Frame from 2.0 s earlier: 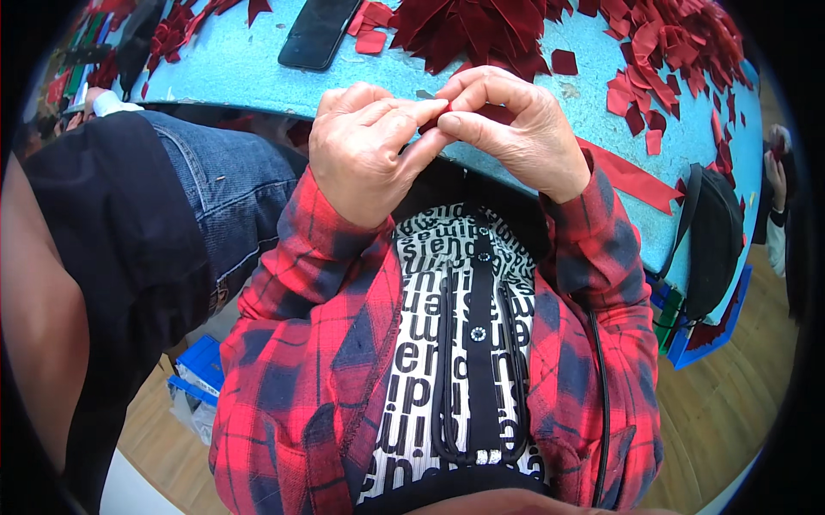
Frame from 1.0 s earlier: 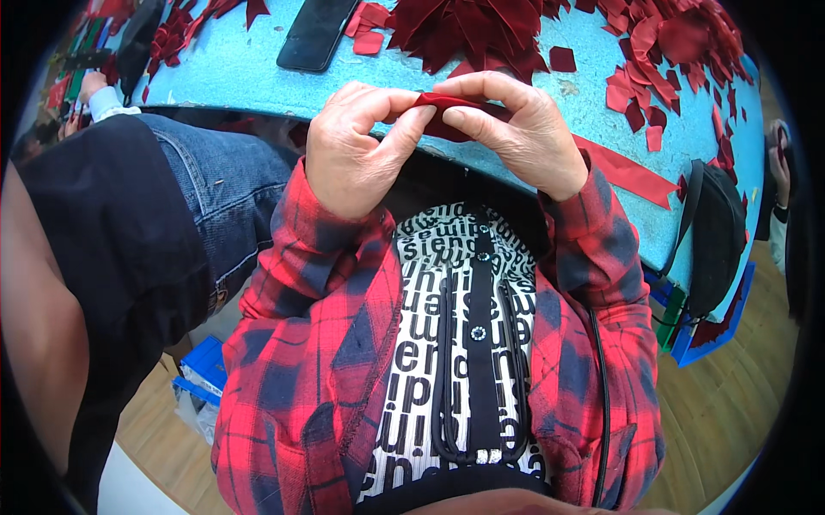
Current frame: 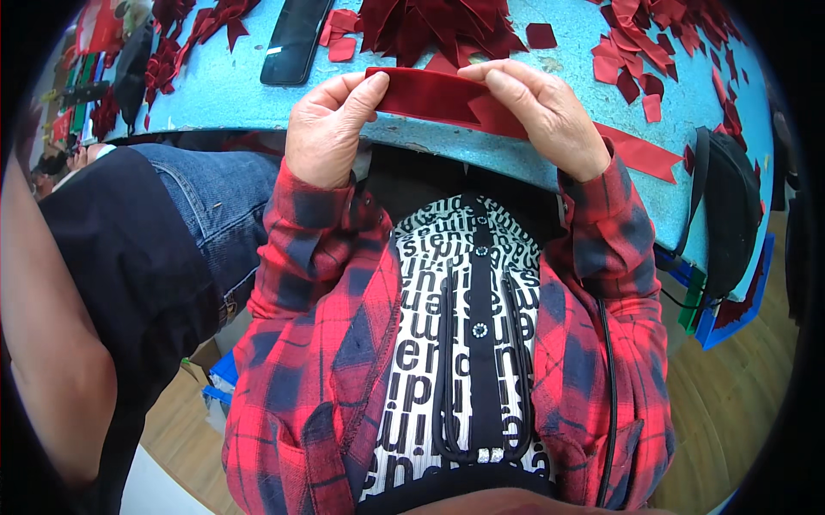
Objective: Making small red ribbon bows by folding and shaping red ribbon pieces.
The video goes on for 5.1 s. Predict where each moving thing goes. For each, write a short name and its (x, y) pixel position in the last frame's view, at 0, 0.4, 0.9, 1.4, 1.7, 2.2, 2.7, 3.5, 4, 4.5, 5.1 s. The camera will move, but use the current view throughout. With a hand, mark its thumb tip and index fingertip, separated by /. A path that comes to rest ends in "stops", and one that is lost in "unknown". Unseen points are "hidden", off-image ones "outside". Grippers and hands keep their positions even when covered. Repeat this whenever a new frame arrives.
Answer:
long red velvet ribbon: (454, 102) (440, 101) (435, 109) (435, 102) (440, 99) (481, 117) (490, 131) (515, 152) (517, 181) (521, 158) (510, 161)
left hand: (382, 80)/(388, 79) (385, 83)/(391, 79) (387, 89)/(392, 80) (390, 91)/(389, 82) (398, 92)/(395, 87) (442, 107)/(444, 92) (469, 139)/(478, 115) (478, 154)/(488, 141) (481, 208)/(500, 198) (483, 178)/(503, 161) (492, 163)/(491, 137)
right hand: (485, 83)/(467, 72) (464, 100)/(469, 90) (456, 103)/(469, 108) (459, 98)/(483, 101) (466, 97)/(468, 72) (518, 120)/(508, 107) (526, 135)/(513, 122) (559, 159)/(525, 128) (531, 155)/(514, 141) (528, 151)/(518, 137) (505, 143)/(501, 139)

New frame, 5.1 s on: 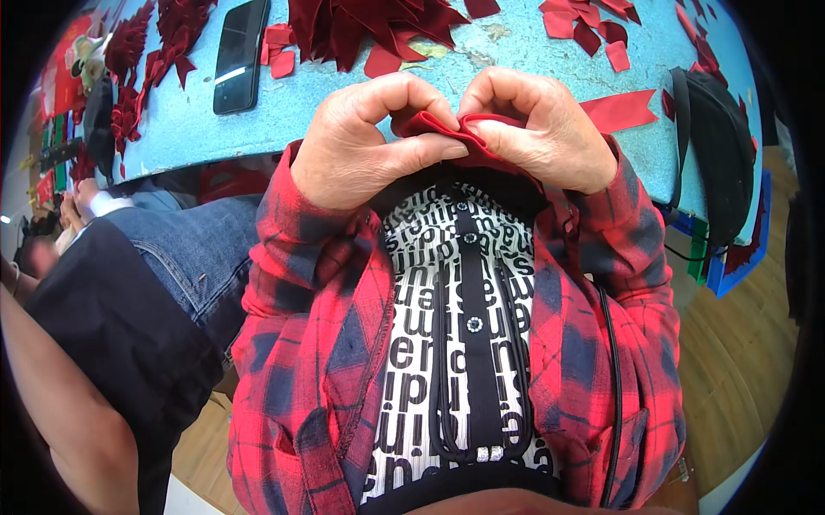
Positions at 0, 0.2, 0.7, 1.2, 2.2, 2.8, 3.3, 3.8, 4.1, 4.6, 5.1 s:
long red velvet ribbon: (474, 145) (475, 143) (487, 125) (486, 136) (492, 138) (495, 156) (487, 151) (484, 151) (500, 141) (499, 135) (498, 126)
left hand: (455, 152)/(448, 124) (450, 146)/(446, 119) (462, 125)/(455, 100) (465, 132)/(460, 111) (458, 136)/(467, 119) (455, 150)/(478, 141) (466, 151)/(479, 140) (474, 152)/(476, 136) (473, 142)/(471, 125) stops
right hand: (465, 128)/(461, 124) (467, 123)/(460, 123) (481, 89)/(467, 100) (487, 114)/(471, 102) (494, 120)/(485, 117) (492, 145)/(497, 148) (502, 138)/(506, 135) (509, 138)/(509, 130) (535, 139)/(517, 116) (519, 143)/(501, 120) (519, 117)/(496, 106)

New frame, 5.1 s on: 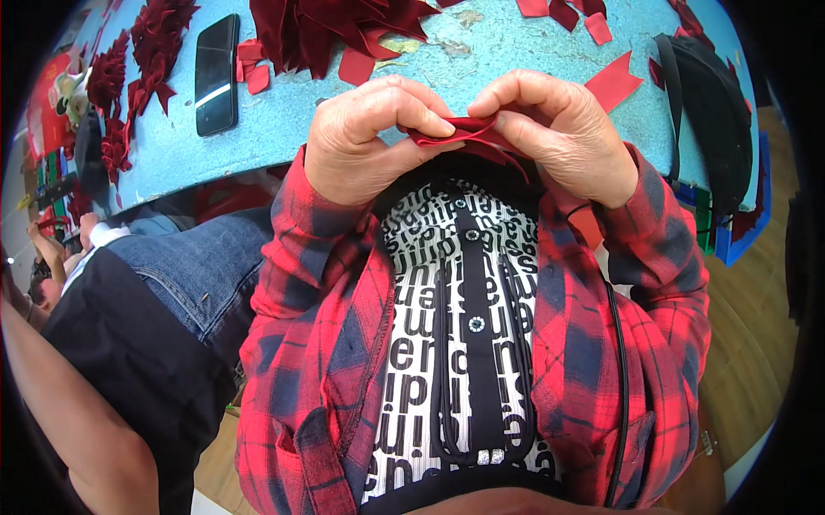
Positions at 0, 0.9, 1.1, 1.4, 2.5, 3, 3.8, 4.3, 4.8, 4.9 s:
long red velvet ribbon: (474, 133) (471, 121) (470, 121) (465, 127) (452, 111) (460, 110) (475, 93) (478, 69) (472, 56) (464, 34)
left hand: (448, 148)/(440, 133) (446, 139)/(435, 120) (446, 139)/(435, 120) (445, 138)/(443, 123) (445, 118)/(445, 103) (459, 122)/(457, 97) (454, 94)/(448, 80) (454, 89)/(450, 78) (450, 70)/(451, 62) (444, 49)/(443, 43)
right hand: (496, 119)/(470, 111) (493, 101)/(469, 105) (480, 104)/(470, 106) (472, 115)/(461, 102) (481, 95)/(479, 87) (482, 101)/(480, 93) (480, 70)/(464, 61) (503, 56)/(478, 47) (497, 36)/(479, 37) (491, 20)/(476, 22)

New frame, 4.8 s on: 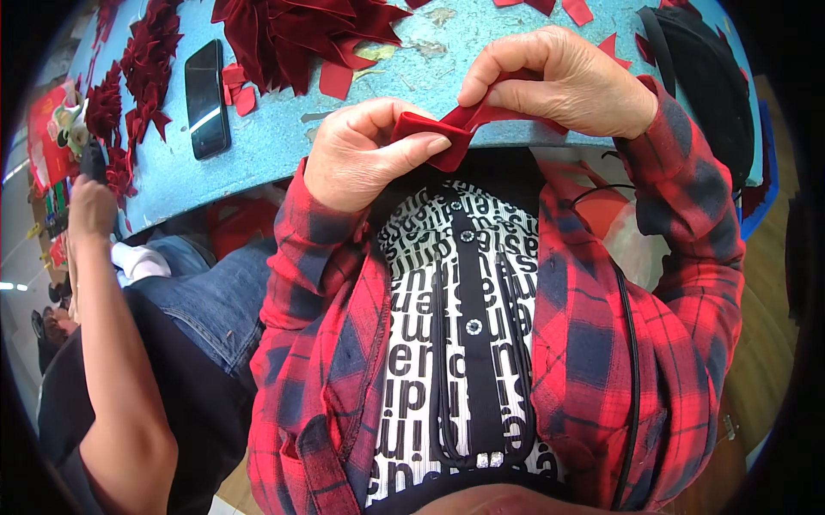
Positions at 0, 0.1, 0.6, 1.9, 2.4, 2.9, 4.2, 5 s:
long red velvet ribbon: (462, 122) (450, 92) (459, 135) (468, 186) (480, 163) (482, 214) (506, 264) (486, 254)
left hand: (439, 141)/(439, 127) (431, 113)/(429, 102) (434, 148)/(430, 136) (440, 200)/(438, 181) (421, 211)/(412, 198) (409, 233)/(405, 217) (383, 283)/(379, 264) (370, 268)/(359, 234)
right hand: (487, 96)/(467, 99) (480, 71)/(463, 76) (495, 100)/(481, 109) (542, 163)/(529, 163) (627, 137)/(621, 111) (638, 163)/(630, 118) (601, 267)/(583, 227) (604, 249)/(590, 245)

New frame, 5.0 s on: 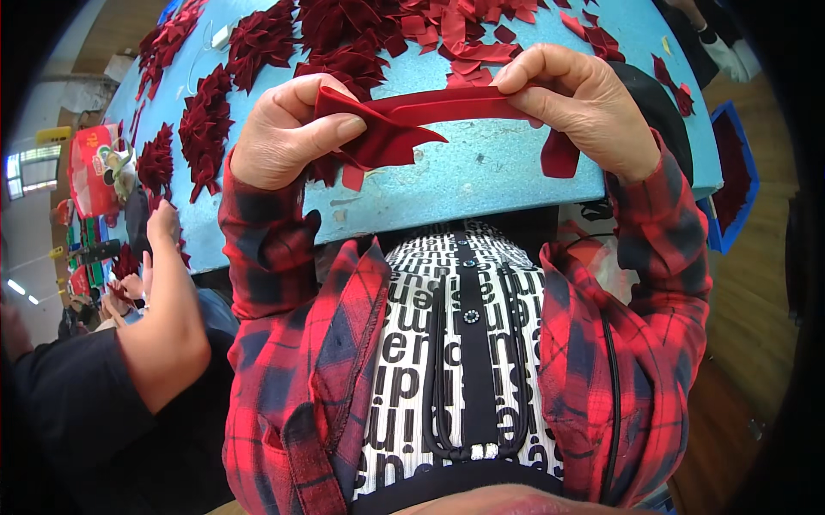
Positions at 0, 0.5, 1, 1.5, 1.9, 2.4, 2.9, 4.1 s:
long red velvet ribbon: (429, 108) (430, 109) (427, 106) (427, 98) (425, 93) (424, 92) (422, 93) (426, 103)
left hand: (354, 126)/(350, 114) (372, 128)/(369, 119) (381, 122)/(372, 119) (390, 113)/(384, 106) (394, 107)/(386, 100) (399, 107)/(388, 95) (397, 106)/(389, 94) (410, 113)/(397, 101)
right hand: (513, 95)/(499, 91) (522, 90)/(499, 96) (522, 78)/(496, 85) (477, 79)/(509, 81) (474, 73)/(505, 64) (475, 78)/(481, 64) (475, 80)/(476, 82) (450, 91)/(475, 89)

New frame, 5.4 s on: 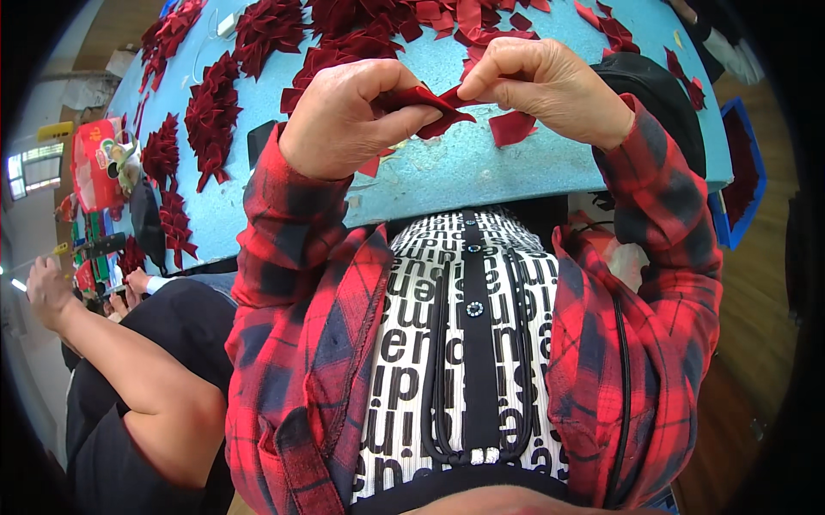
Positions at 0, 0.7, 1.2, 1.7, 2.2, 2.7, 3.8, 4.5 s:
long red velvet ribbon: (443, 103) (441, 103) (443, 102) (441, 103) (432, 93) (423, 67) (426, 60) (434, 63)
left hand: (433, 116)/(422, 103) (442, 115)/(431, 105) (444, 113)/(431, 101) (450, 111)/(436, 106) (444, 97)/(438, 99) (439, 71)/(438, 71) (418, 58)/(430, 62) (423, 59)/(436, 67)
right hand: (477, 94)/(467, 95) (454, 96)/(472, 86) (455, 90)/(456, 74) (459, 92)/(467, 80) (457, 88)/(461, 79) (460, 80)/(452, 70) (448, 85)/(435, 60) (452, 103)/(441, 75)

